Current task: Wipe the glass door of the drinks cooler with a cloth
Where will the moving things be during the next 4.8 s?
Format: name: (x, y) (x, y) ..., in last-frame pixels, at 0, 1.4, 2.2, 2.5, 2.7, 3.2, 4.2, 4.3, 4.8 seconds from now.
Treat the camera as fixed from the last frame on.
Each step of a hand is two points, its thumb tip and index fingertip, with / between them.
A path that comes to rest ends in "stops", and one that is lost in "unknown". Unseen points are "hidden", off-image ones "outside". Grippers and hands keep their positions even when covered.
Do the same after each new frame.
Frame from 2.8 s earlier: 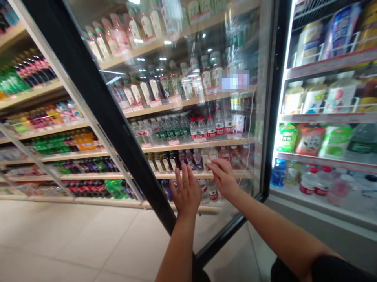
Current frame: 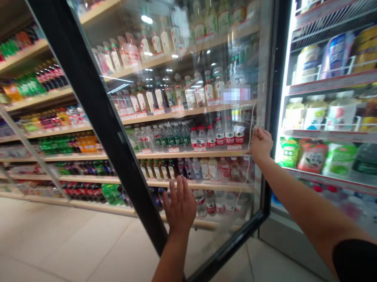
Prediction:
small white cloth: (255, 132) (168, 173) (192, 168) (202, 164) (211, 149) (233, 140) (189, 176) (188, 173) (196, 150)
right hand: (254, 137)/(254, 129) (175, 172)/(162, 169) (199, 171)/(187, 169) (210, 164)/(199, 160) (218, 155)/(208, 152) (237, 146)/(232, 139) (197, 176)/(184, 172) (197, 173)/(183, 169) (204, 159)/(192, 153)

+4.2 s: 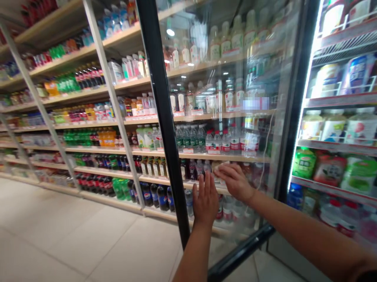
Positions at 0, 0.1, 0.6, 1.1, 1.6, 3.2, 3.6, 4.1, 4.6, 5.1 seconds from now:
small white cloth: (217, 171) (217, 168) (225, 148) (219, 155) (217, 158) hidden (242, 154) (214, 175) (217, 194) (221, 193)
left hand: (213, 190)/(213, 176) (213, 189)/(212, 175) (213, 189)/(212, 175) (213, 189)/(211, 176) (214, 189)/(212, 175) (213, 186)/(213, 174) (212, 186)/(211, 173) (217, 194)/(222, 184) (217, 198)/(224, 187) (224, 200)/(230, 188)
right hand: (224, 172)/(215, 166) (224, 169)/(214, 164) (231, 157)/(222, 150) (225, 160)/(216, 152) (223, 163)/(213, 156) unknown

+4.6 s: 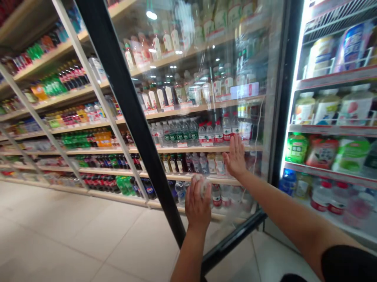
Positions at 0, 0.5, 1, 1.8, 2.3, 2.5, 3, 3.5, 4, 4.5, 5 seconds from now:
small white cloth: (201, 186) (208, 185) (191, 177) (198, 207) (203, 213) (192, 171) (192, 163) (192, 148) (190, 157) (202, 166) (206, 161)
left hand: (203, 190)/(208, 180) (210, 191)/(217, 180) (197, 189)/(201, 176) (200, 209)/(206, 197) (206, 210)/(210, 207) (196, 182)/(198, 174) (200, 177)/(204, 164) (201, 164)/(203, 150) (200, 169)/(202, 156) (202, 170)/(206, 157) (206, 167)/(214, 154)

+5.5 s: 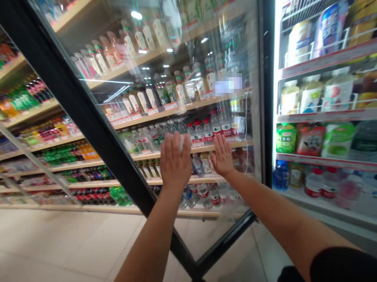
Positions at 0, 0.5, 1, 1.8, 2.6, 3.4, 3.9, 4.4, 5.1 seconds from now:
small white cloth: (179, 143) (159, 131) (152, 131) (182, 154) (186, 152) (217, 144) (248, 131) (235, 132) (208, 134)
left hand: (188, 156)/(190, 139) (178, 146)/(173, 128) (174, 144)/(164, 124) (199, 172)/(180, 148) (183, 178)/(172, 167) stops
right hand: (211, 154)/(215, 138) (211, 154)/(214, 138) (211, 154)/(214, 138) (192, 169)/(187, 149) (197, 159)/(181, 154) (220, 149)/(214, 137) (246, 141)/(248, 127) unknown

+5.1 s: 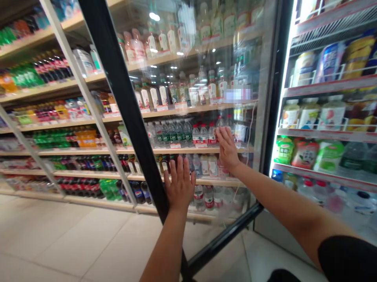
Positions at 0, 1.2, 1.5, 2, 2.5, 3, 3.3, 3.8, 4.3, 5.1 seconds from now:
small white cloth: (220, 134) (197, 154) (208, 136) (214, 148) (226, 157) (246, 150) (257, 147) (248, 134) (213, 155) (181, 143)
right hand: (221, 139)/(215, 127) (202, 157)/(191, 152) (213, 148)/(204, 140) (218, 157)/(209, 150) (228, 161)/(221, 153) (246, 155)/(245, 143) (255, 151)/(258, 141) (248, 140)/(249, 127) (216, 159)/(209, 151) (185, 150)/(172, 142)

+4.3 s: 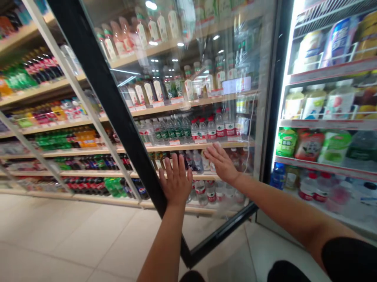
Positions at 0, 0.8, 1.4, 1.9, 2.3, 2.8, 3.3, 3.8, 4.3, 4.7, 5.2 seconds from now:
small white cloth: (210, 152) (175, 141) (209, 113) (231, 117) (250, 112) (262, 129) (240, 135) (212, 156) (196, 177) (196, 182) (204, 189)
right hand: (215, 156)/(205, 148) (180, 148)/(166, 140) (215, 128)/(205, 115) (234, 127)/(228, 114) (250, 123)/(248, 109) (260, 137)/(261, 125) (240, 144)/(238, 131) (217, 158)/(207, 149) (200, 180)/(188, 178) (199, 187)/(188, 184) (208, 190)/(198, 187)

